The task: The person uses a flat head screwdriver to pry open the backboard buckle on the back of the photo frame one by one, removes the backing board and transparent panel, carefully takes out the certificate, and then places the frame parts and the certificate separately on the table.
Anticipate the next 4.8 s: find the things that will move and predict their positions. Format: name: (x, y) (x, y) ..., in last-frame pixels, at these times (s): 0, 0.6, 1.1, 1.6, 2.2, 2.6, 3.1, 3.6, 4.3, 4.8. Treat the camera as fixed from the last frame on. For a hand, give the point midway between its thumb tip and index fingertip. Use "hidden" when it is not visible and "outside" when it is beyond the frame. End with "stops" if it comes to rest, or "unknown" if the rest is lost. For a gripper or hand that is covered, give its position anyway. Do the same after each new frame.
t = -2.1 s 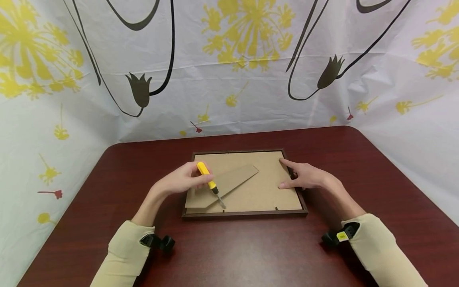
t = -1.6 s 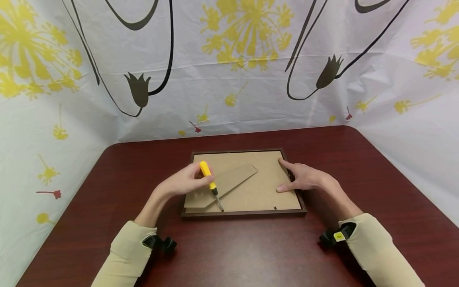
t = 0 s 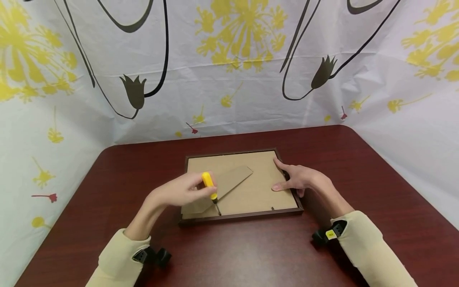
yellow-handled flat head screwdriver: (212, 191) (212, 187) (216, 192) (213, 198) (210, 188) (208, 177) (223, 175) (238, 175) (254, 181) (256, 181)
left hand: (219, 194) (219, 186) (223, 198) (221, 204) (216, 188) (215, 175) (229, 173) (245, 172) (261, 178) (262, 178)

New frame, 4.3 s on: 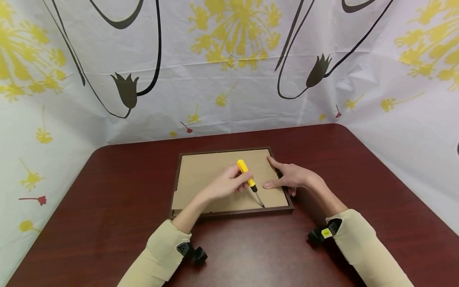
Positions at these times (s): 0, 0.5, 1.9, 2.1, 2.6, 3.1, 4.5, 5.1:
yellow-handled flat head screwdriver: (250, 181) (251, 181) (254, 182) (255, 184) (257, 191) (260, 193) (236, 169) (211, 155)
left hand: (256, 178) (258, 177) (261, 184) (263, 188) (265, 195) (267, 199) (242, 167) (216, 150)

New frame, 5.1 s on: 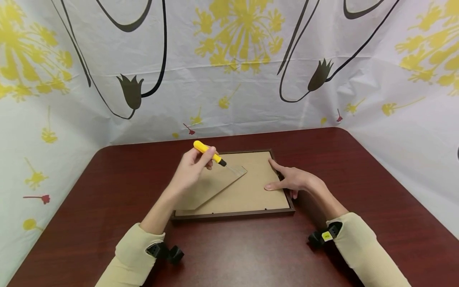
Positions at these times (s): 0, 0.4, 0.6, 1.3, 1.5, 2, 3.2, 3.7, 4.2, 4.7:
yellow-handled flat head screwdriver: (214, 156) (193, 160) (185, 161) (164, 172) (162, 178) (159, 195) (158, 209) stops
left hand: (219, 151) (198, 154) (190, 154) (169, 162) (168, 170) (167, 184) (164, 202) (166, 191) (177, 177) (183, 177)
right hand: (272, 172) (272, 172) (272, 172) (272, 172) (272, 172) (272, 172) (271, 172) (273, 171) (274, 168) (264, 163)

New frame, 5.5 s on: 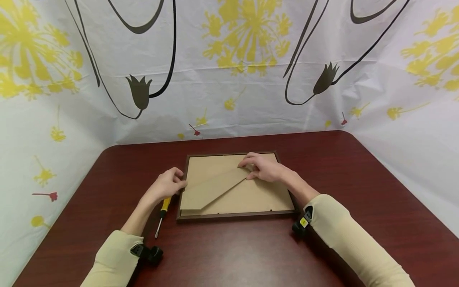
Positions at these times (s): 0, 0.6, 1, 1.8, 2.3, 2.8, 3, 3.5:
brown backing board with stand: (236, 183) (235, 183) (242, 178) (248, 178) (248, 179) (248, 179) (249, 179) hidden
right hand: (246, 173) (246, 171) (251, 167) (266, 165) (286, 162) (291, 168) (291, 171) unknown

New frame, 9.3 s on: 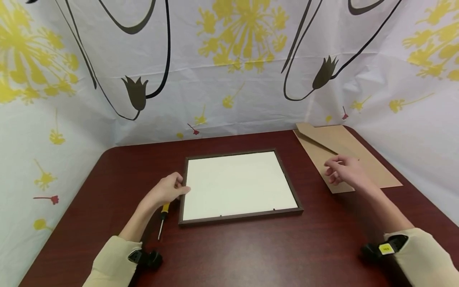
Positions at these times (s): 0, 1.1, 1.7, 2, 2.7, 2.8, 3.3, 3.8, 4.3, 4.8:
white certificate sheet: (238, 185) (239, 187) (239, 187) (239, 186) (241, 185) (241, 185) (242, 180) (242, 175) (238, 180) (230, 184)
left hand: (190, 187) (196, 173) (197, 174) (197, 174) (198, 175) (198, 176) (198, 173) (208, 163) (224, 162) (237, 164)
right hand: (330, 163) (277, 159) (275, 162) (275, 163) (278, 153) (279, 153) (282, 152) (278, 144) (263, 153) (246, 163)

